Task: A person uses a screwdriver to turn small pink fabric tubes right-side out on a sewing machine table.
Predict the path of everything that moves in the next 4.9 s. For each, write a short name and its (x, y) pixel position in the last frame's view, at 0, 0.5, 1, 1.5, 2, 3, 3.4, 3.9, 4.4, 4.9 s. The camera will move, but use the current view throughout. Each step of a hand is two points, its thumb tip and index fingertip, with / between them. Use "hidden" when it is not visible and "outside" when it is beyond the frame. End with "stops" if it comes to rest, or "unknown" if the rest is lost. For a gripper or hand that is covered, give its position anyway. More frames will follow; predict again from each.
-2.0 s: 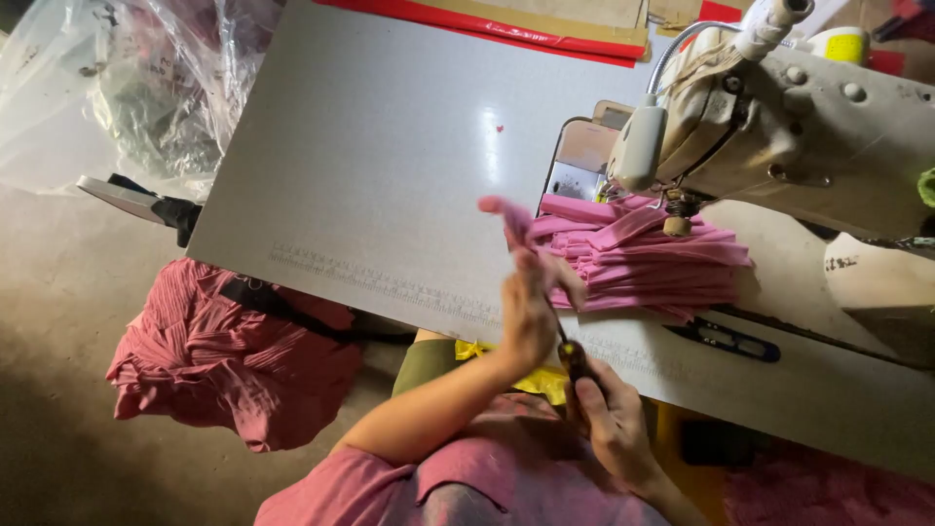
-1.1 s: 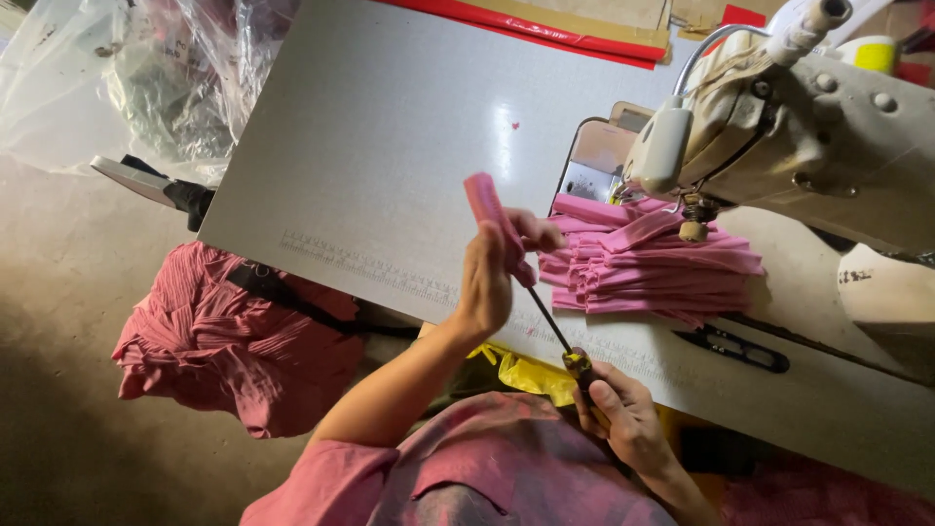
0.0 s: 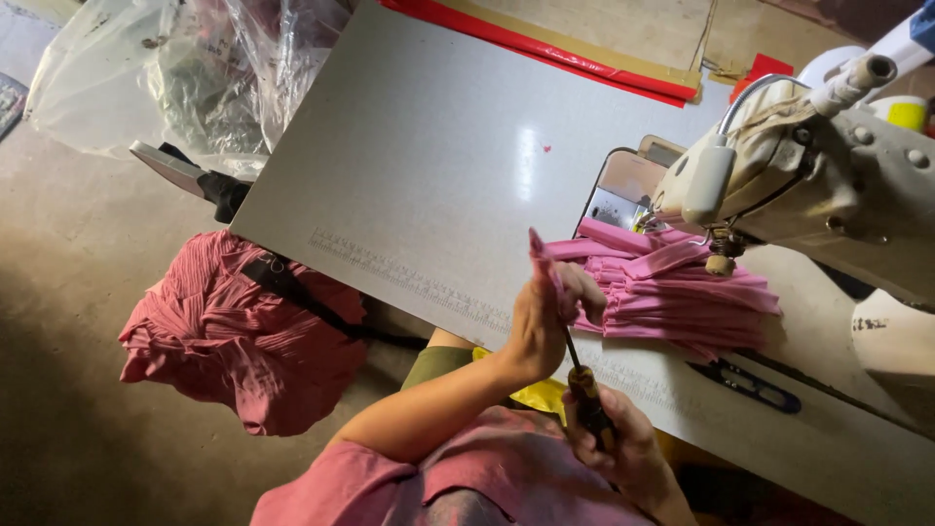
screwdriver with black and yellow handle: (576, 359) (571, 346) (580, 317) (709, 364) (615, 351) (605, 376) (610, 341) (675, 347) stops
pink fabric tube: (546, 269) (537, 264) (589, 315) (614, 395) (564, 392) (483, 158) (453, 167) stops
pink fabric tube: hidden hidden hidden hidden hidden hidden (541, 256) (514, 300) (522, 304) (522, 306)
left hand: (531, 278)/(572, 314) (537, 279)/(559, 307) (592, 326)/(619, 356) (598, 395)/(573, 425) (559, 425)/(548, 415) (486, 208)/(491, 209) (536, 262)/(542, 257) (527, 267)/(530, 274) (532, 274)/(530, 287) (537, 277)/(537, 290)
right hand: (601, 388)/(569, 414) (593, 392)/(576, 361) (607, 391)/(593, 373) (603, 398)/(641, 403) (564, 401)/(579, 400) (611, 420)/(615, 412) (623, 389)/(599, 368) (706, 388)/(723, 350) (713, 381)/(734, 346) (720, 388)/(744, 349)

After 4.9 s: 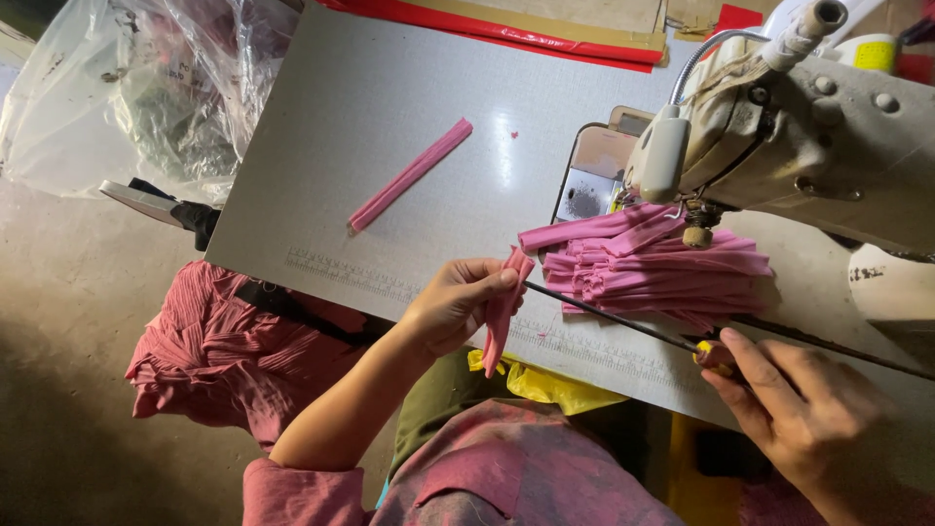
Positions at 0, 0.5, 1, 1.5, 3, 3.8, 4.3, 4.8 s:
screwdriver with black and yellow handle: (665, 339) (674, 344) (678, 348) (679, 350) (675, 338) (595, 338) (572, 331) (564, 338)
pink fabric tube: (501, 308) (503, 309) (505, 312) (508, 314) (510, 310) (485, 237) (484, 212) (503, 253)
left hand: (512, 277)/(514, 290) (514, 279)/(510, 293) (517, 284)/(512, 301) (523, 289)/(520, 302) (552, 304)/(590, 302) (498, 247)/(535, 275) (500, 231)/(539, 237) (481, 237)/(525, 261)
right hand: (709, 371)/(729, 329) (721, 375)/(742, 337) (726, 378)/(747, 342) (730, 380)/(749, 339) (721, 362)/(727, 329) (611, 374)/(617, 346) (593, 364)/(576, 351) (582, 368)/(574, 349)

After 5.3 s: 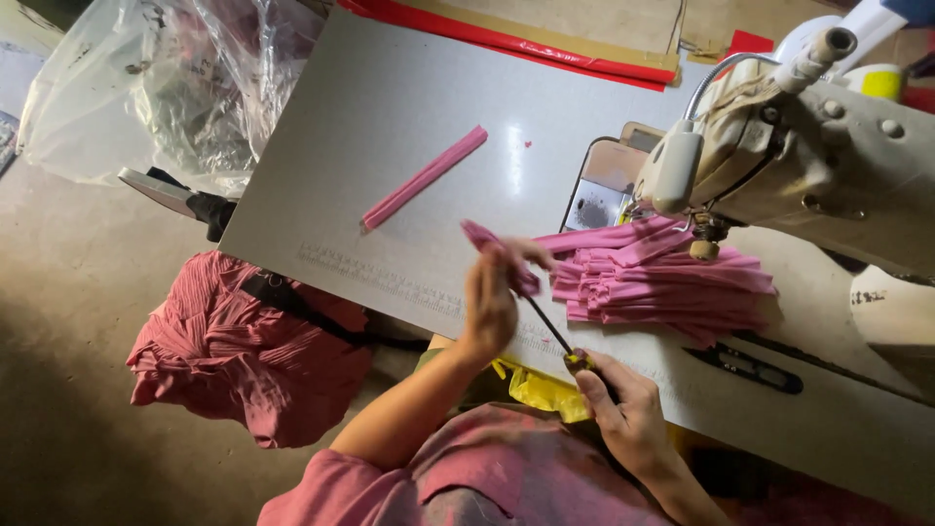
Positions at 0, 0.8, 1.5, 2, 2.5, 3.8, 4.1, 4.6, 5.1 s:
screwdriver with black and yellow handle: (562, 345) (603, 330) (484, 305) (572, 354) (614, 357) (681, 370) (673, 346) (693, 340) (699, 353)
pink fabric tube: (501, 256) (514, 344) (447, 359) (432, 93) stops
pink fabric tube: (584, 240) (584, 240) (584, 240) (618, 235) (533, 282) (532, 316) (515, 328) (549, 288) (571, 306)
left hand: (497, 250)/(534, 275) (518, 351)/(492, 390) (450, 385)/(464, 351) (555, 245)/(541, 252) (523, 317)/(528, 308) (543, 328)/(547, 336) (554, 335)/(568, 306) (553, 295)/(564, 290) (590, 290)/(625, 256)
right hand: (583, 377)/(571, 356) (546, 385)/(559, 352) (460, 362)/(490, 370) (563, 395)/(569, 388) (634, 401)/(635, 371) (720, 393)/(740, 357) (710, 367)/(724, 334) (726, 364)/(751, 330) (723, 379)/(746, 347)

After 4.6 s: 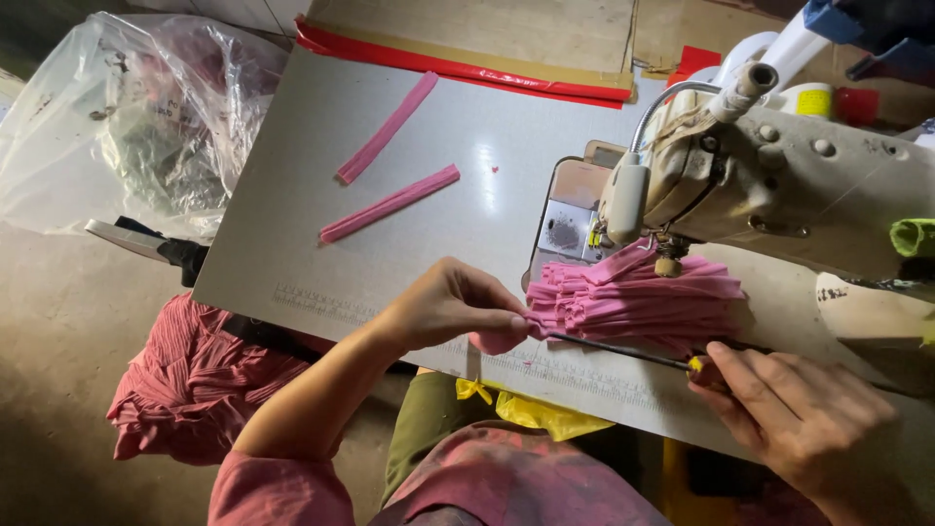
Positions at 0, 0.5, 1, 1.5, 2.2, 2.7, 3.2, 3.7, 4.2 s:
screwdriver with black and yellow handle: (660, 359) (669, 369) (625, 382) (629, 411) (612, 383) (569, 375) (556, 369) (559, 376) (551, 371)
pink fabric tube: (390, 203) (390, 203) (390, 203) (412, 207) (474, 275) stops
pink fabric tube: (389, 129) (389, 129) (389, 129) (401, 192) (454, 248) stops
pink fabric tube: (505, 335) (515, 348) (507, 345) (518, 367) (518, 307) (489, 268) (483, 261) (485, 268) (499, 275)
left hand: (521, 327)/(532, 320) (556, 320)/(588, 282) (550, 306)/(563, 307) (405, 214)/(402, 211) (504, 310)/(543, 322) (497, 293)/(538, 310) (486, 286)/(525, 299) (458, 281)/(507, 249) (511, 311)/(561, 320)
right hand: (693, 381)/(713, 347) (694, 394)/(712, 360) (651, 407)/(655, 372) (655, 437)/(653, 405) (628, 412)/(643, 385) (585, 395)/(570, 392) (573, 392)/(550, 385) (581, 395)/(550, 400) (568, 385)/(540, 394)

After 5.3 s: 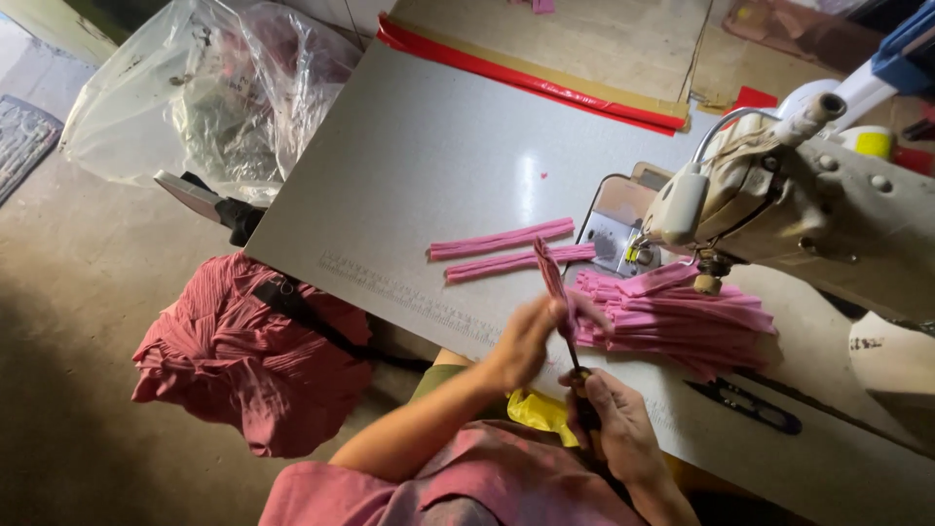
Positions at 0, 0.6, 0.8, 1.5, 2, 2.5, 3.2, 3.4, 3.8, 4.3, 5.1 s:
screwdriver with black and yellow handle: (574, 361) (570, 327) (543, 369) (439, 371) (455, 358) (583, 414) (672, 413) (653, 385) (672, 381) (692, 385) (699, 382)
pink fabric tube: (554, 285) (578, 332) (387, 283) (406, 355) (441, 388) (479, 170) stops
pink fabric tube: hidden hidden hidden hidden hidden (605, 275) (569, 284) (541, 283) (565, 314) (533, 314) (542, 321)
pile of pink fabric tubes: (668, 313) (668, 313) (668, 313) (668, 313) (668, 313) (681, 314) (756, 323) stops
left hand: (562, 302)/(605, 326) (580, 332)/(614, 363) (403, 277)/(406, 321) (430, 419)/(395, 347) (461, 404)/(474, 367) (611, 270)/(608, 272) (560, 303)/(557, 269) (557, 288)/(549, 265) (534, 330)/(565, 312) (535, 310)/(527, 331) (545, 317)/(542, 335)
right hand: (590, 378)/(561, 385) (594, 376)/(567, 369) (536, 425)/(546, 406) (437, 396)/(441, 391) (468, 399)/(482, 399) (608, 385)/(629, 389) (686, 371)/(691, 379) (648, 391)/(657, 388) (693, 416)/(689, 382) (713, 408)/(728, 371) (719, 401)/(736, 367)

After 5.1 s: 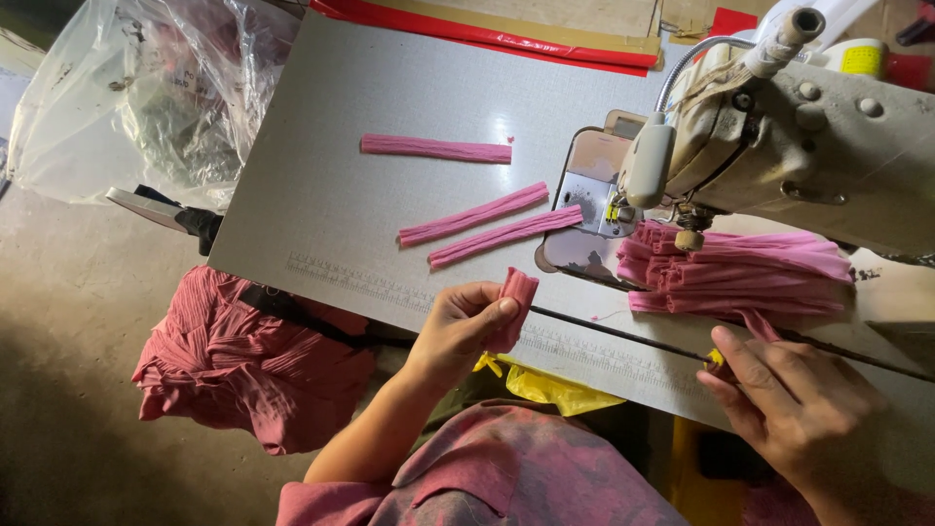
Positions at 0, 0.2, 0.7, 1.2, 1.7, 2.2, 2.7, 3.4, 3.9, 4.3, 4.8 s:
screwdriver with black and yellow handle: (679, 351) (680, 353) (687, 359) (691, 360) (692, 360) (699, 363) (703, 345) (678, 340) (619, 330) (568, 331) (570, 311)
pink fabric tube: (511, 308) (514, 311) (516, 312) (518, 310) (518, 312) (520, 324) (535, 326) (509, 326) (510, 253) (509, 236) (542, 251)
left hand: (513, 304)/(513, 322) (516, 306)/(513, 323) (519, 307)/(517, 327) (520, 306)/(518, 322) (520, 308)/(519, 322) (530, 321)/(534, 331) (534, 328)/(565, 303) (553, 331)/(566, 324) (522, 286)/(537, 297) (505, 248)/(542, 274) (563, 295)/(578, 323)
right hand: (702, 369)/(717, 332) (705, 374)/(718, 332) (715, 375)/(727, 336) (717, 374)/(732, 336) (720, 374)/(734, 337) (732, 375)/(747, 337) (740, 360)/(741, 322) (708, 353)/(710, 323) (628, 355)/(637, 320) (579, 369)/(579, 327) (581, 345)/(574, 308)

